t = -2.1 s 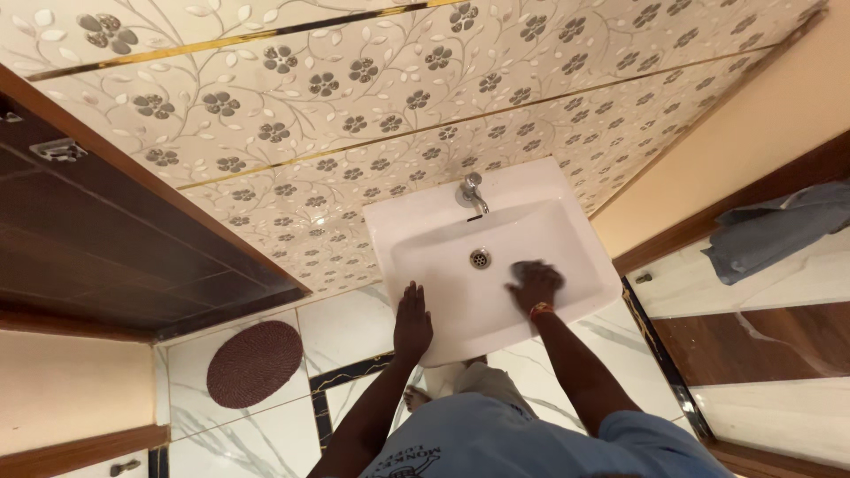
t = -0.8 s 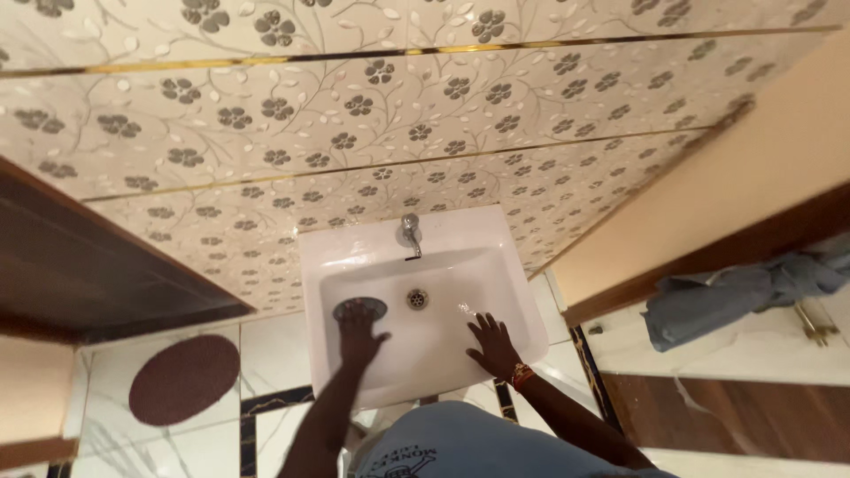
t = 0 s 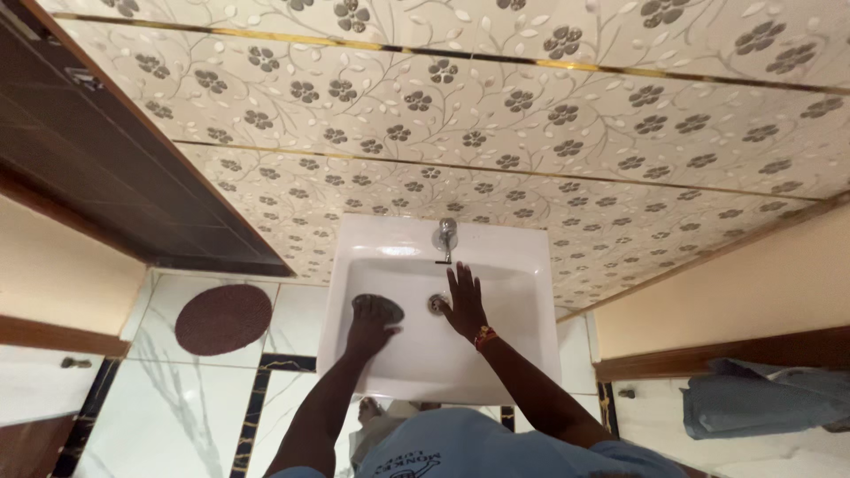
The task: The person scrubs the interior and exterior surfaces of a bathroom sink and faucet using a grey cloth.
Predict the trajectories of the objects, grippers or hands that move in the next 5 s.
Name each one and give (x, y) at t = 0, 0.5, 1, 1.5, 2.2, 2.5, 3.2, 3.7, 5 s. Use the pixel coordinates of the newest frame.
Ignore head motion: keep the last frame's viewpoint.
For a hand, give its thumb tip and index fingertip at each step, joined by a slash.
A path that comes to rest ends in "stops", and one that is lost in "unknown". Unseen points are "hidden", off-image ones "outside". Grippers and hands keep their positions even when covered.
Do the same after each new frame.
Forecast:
grey oval scrubbing cloth: (377, 309) (430, 330) (460, 340) (381, 289) (379, 275) (411, 277) (463, 288) (410, 318) (446, 335)
left hand: (400, 331)/(388, 306) (455, 352)/(447, 329) (482, 370)/(478, 340) (415, 316)/(393, 280) (409, 307)/(393, 269) (437, 305)/(420, 272) (489, 308)/(470, 292) (449, 325)/(423, 306) (478, 346)/(465, 336)
right hand: (437, 303)/(450, 268) (437, 249)/(431, 221) (445, 246)/(431, 223) (444, 244)/(431, 222) (443, 239)/(430, 218) (443, 240)/(430, 218) (450, 243)/(435, 223) (452, 248)/(438, 229) (453, 256)/(440, 236)

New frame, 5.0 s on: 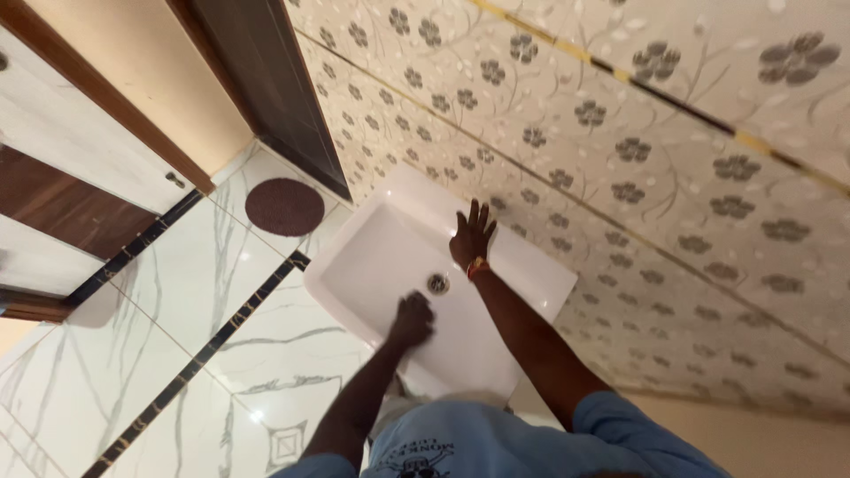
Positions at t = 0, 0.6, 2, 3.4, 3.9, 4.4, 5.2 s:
grey oval scrubbing cloth: (417, 307) (402, 303) (415, 305) (414, 285) stops
left hand: (436, 332)/(432, 317) (423, 309)/(404, 285) (403, 313)/(406, 294) (455, 242)/(463, 249) (445, 248)/(452, 262) (436, 244)/(447, 252) (437, 238)/(454, 244)
right hand: (461, 240)/(460, 216) (462, 240)/(455, 226) (459, 312)/(454, 314) (472, 212)/(473, 199) (447, 250)/(440, 251) (454, 249)/(444, 246) (430, 232)/(435, 235)

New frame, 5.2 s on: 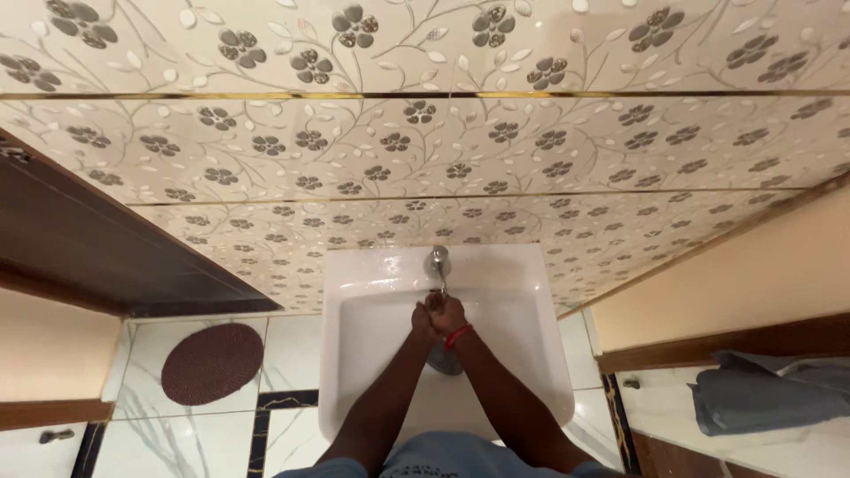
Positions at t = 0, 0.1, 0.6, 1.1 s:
left hand: (419, 299)/(438, 293) (421, 300)/(442, 294) (451, 303)/(455, 302) (366, 330)/(380, 326)
right hand: (419, 303)/(424, 302) (422, 307)/(426, 306) (474, 308)/(474, 308) (424, 335)/(419, 335)

